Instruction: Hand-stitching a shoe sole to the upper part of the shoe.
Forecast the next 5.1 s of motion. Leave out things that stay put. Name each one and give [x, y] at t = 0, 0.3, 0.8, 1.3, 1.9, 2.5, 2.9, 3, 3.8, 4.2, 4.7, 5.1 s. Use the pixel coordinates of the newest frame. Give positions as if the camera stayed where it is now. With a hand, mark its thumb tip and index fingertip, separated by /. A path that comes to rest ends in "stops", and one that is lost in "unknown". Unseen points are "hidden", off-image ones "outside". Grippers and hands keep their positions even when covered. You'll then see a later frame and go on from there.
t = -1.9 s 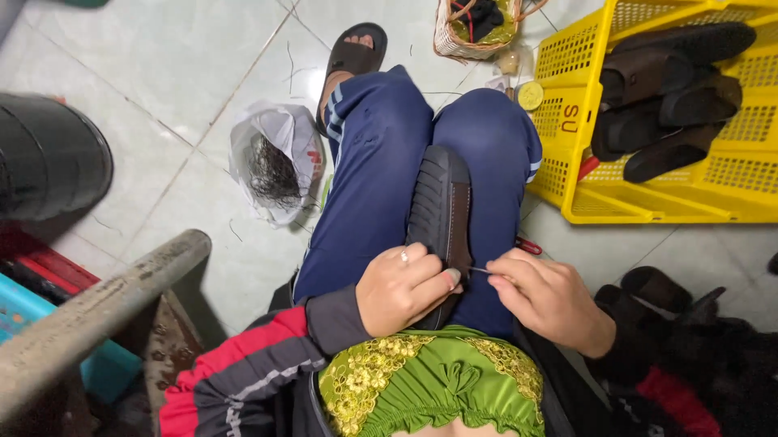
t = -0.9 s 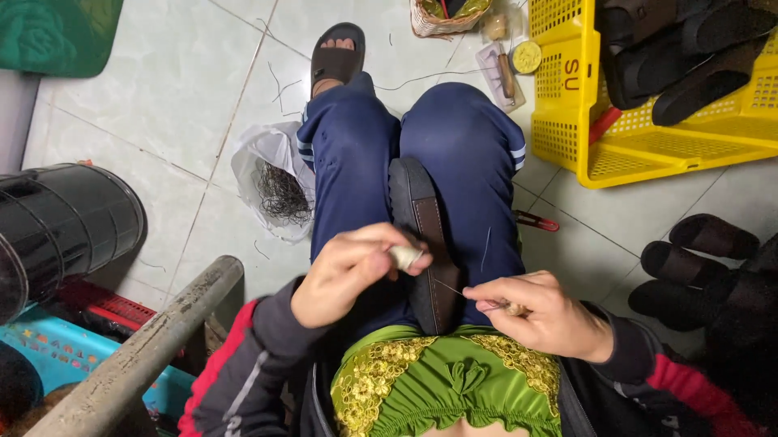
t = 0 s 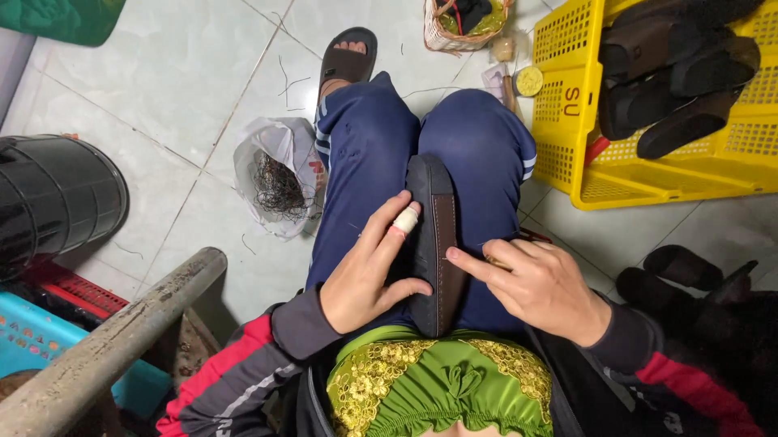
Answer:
wooden-handled stitching awl: [496, 262] [489, 276] [468, 271] [494, 272] [486, 283] [521, 262] [522, 285] [509, 284] [501, 253] [488, 259] [473, 265] [510, 262]
thin stitching thread: [357, 231] [350, 235] [404, 283] [412, 265] [462, 283] [452, 256] [460, 266] [464, 240] hidden hidden hidden hidden
left hand: [437, 287]/[407, 217] [435, 299]/[415, 215] [429, 313]/[401, 303] [419, 273]/[412, 260] [450, 288]/[446, 283] [417, 264]/[400, 268] [437, 212]/[442, 247] [438, 175]/[447, 209] [438, 271]/[417, 210] [443, 275]/[430, 196] [417, 273]/[422, 275] [452, 288]/[427, 256]
right hand: [488, 266]/[449, 248] [495, 280]/[447, 259] [462, 277]/[456, 251] [488, 282]/[452, 257] [485, 284]/[476, 266] [492, 298]/[505, 225] [491, 284]/[478, 277] [479, 280]/[468, 269] [491, 258]/[452, 240] [476, 254]/[443, 238] [466, 274]/[462, 247] [507, 277]/[460, 250]

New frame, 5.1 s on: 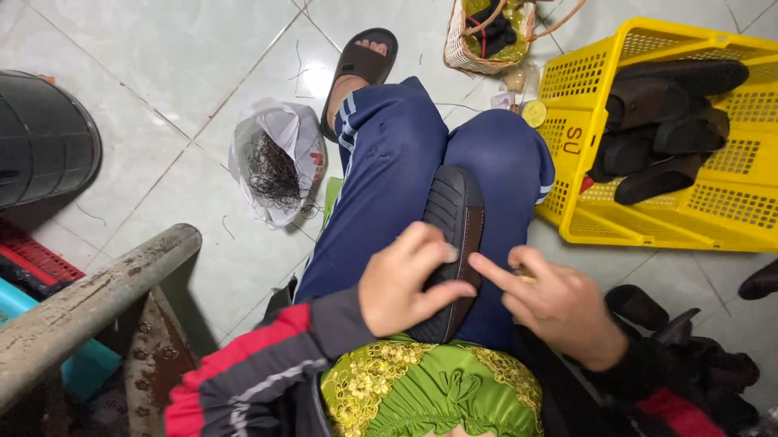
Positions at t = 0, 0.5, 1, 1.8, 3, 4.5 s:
wooden-handled stitching awl: [520, 274] [501, 272] [533, 276] [512, 270] hidden hidden
thin stitching thread: hidden [476, 266] [477, 269] [504, 263] hidden [432, 242]
left hand: [470, 291]/[451, 256] [474, 291]/[457, 295] [463, 293]/[427, 251] [392, 124]/[393, 166] [455, 287]/[447, 217] [435, 264]/[429, 241]
right hand: [513, 290]/[476, 257] [507, 278]/[486, 262] [498, 290]/[513, 234] [504, 269]/[481, 240] [478, 277]/[476, 250] [471, 269]/[466, 249]

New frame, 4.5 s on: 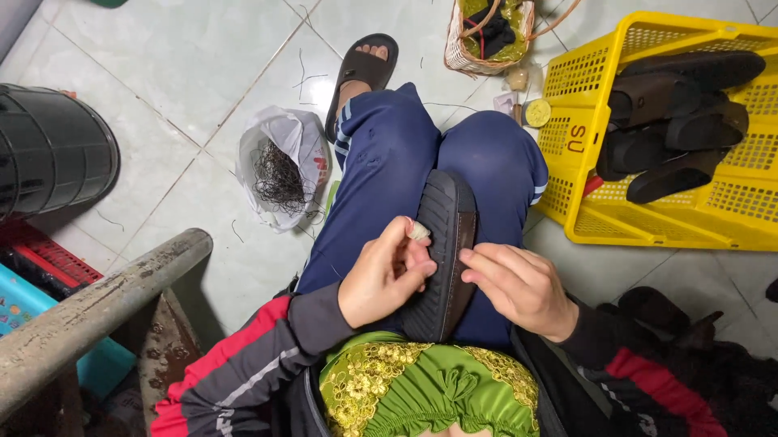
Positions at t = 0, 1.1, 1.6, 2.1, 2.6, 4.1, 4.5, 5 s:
black-soled sandal with brown strap: [445, 252] [465, 234] [459, 234] [458, 235] [453, 248] [449, 253] [449, 241] [475, 222]
wooden-handled stitching awl: hidden [524, 263] [495, 256] [495, 256] hidden [537, 263] [476, 263] [492, 239]
thin stitching thread: [428, 243] [487, 245] [473, 252] [469, 251] [457, 248] [424, 222] [428, 206] hidden
left hand: [431, 265]/[425, 242] [493, 270]/[489, 242] [478, 266]/[460, 269] [474, 269]/[468, 263] [437, 258]/[421, 223] [284, 149]/[264, 118] [287, 174]/[283, 139] [224, 162]/[215, 158]
right hand: [467, 269]/[459, 249] [497, 268]/[503, 250] [487, 263]/[487, 242] [494, 261]/[481, 244] [615, 274]/[601, 246] [497, 262]/[511, 227] [456, 262]/[470, 233] [473, 234]/[490, 207]

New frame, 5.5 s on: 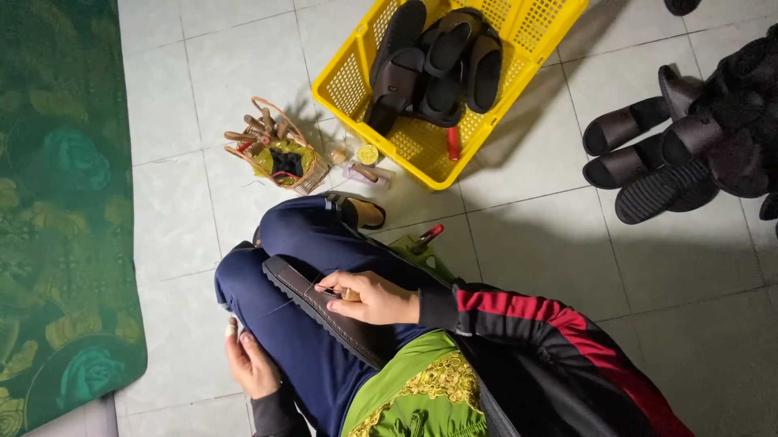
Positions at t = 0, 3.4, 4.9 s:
black-soled sandal with brown strap: [326, 310] [279, 316] [324, 307]
wooden-handled stitching awl: [348, 294] [307, 294] [365, 259]
left hand: [250, 336]/[236, 320] [213, 323]/[177, 303] [360, 296]/[287, 304]
right hand: [335, 309]/[321, 290] [294, 314]/[282, 303] [356, 269]/[334, 247]

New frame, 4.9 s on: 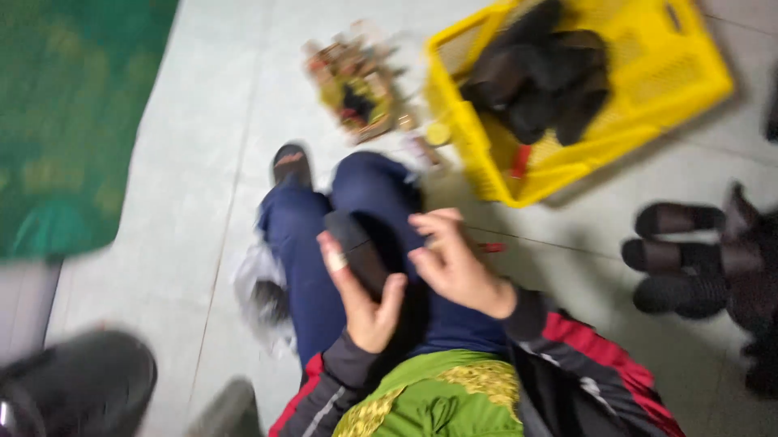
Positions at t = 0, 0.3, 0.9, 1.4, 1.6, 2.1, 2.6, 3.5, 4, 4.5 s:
black-soled sandal with brown strap: [362, 267] [372, 258] [365, 263] [368, 269] [369, 275] [379, 272] [375, 261] [377, 264] [371, 261] [360, 257]
wooden-handled stitching awl: [434, 245] [416, 263] [422, 250] [427, 257] [429, 263] hidden hidden hidden [394, 251] [407, 266]
thin stitching thread: hidden hidden hidden hidden hidden hidden hidden hidden [374, 260] [391, 273]
left hand: [401, 276]/[328, 243] [391, 289]/[346, 236] [387, 292]/[334, 224] [391, 296]/[342, 223] [392, 305]/[347, 227] [386, 302]/[345, 237] [368, 276]/[358, 282] [385, 282]/[364, 272] [382, 279]/[364, 259] [381, 278]/[383, 285]
right hand: [415, 248]/[411, 216] [417, 271]/[389, 245] [416, 256]/[384, 253] [430, 255]/[382, 255] [434, 259]/[389, 257] [415, 272]/[399, 254] [410, 263]/[392, 250] [407, 260]/[388, 245] [390, 260]/[370, 256] [419, 269]/[390, 263]

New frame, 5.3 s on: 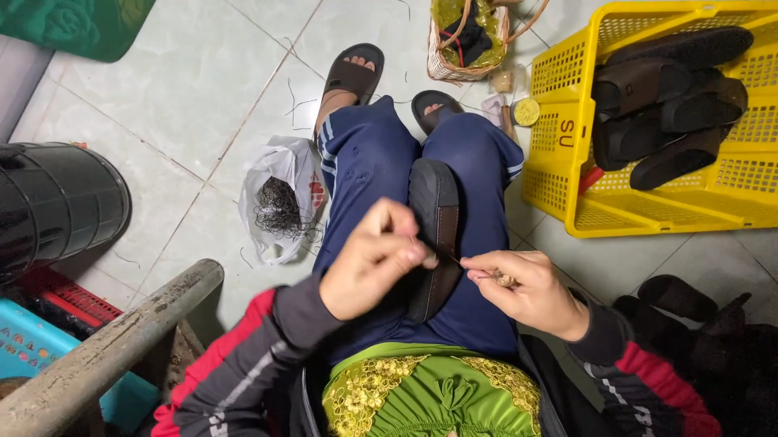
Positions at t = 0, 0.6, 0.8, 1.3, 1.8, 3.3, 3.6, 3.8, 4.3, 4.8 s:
black-soled sandal with brown strap: [435, 237] [430, 247] [427, 247] [423, 254] [427, 238] [434, 237] [434, 241] [432, 248] [426, 244] [421, 246]
wooden-handled stitching awl: [502, 279] [492, 249] [487, 249] [473, 248] [461, 247] [486, 255] [505, 271] [491, 256] [485, 236] [484, 244]
thin stitching thread: [447, 256] [397, 223] [389, 232] [410, 244] [433, 257] [445, 252] [448, 250] [446, 223] [396, 222] hidden
left hand: [419, 255]/[430, 264] [327, 155]/[324, 194] [351, 213]/[357, 172] [429, 283]/[421, 199] [419, 282]/[423, 287] [434, 266]/[399, 246] [409, 188]/[435, 213] [406, 107]/[440, 136] [326, 198]/[325, 153] [427, 255]/[413, 199]
right hand: [479, 272]/[467, 266] [483, 255]/[452, 235] [479, 248]/[442, 233] [458, 250]/[435, 234] [455, 253]/[452, 227] [462, 278]/[464, 211] [471, 273]/[467, 267] [459, 255]/[451, 251] [474, 239]/[441, 223] [478, 239]/[437, 223]

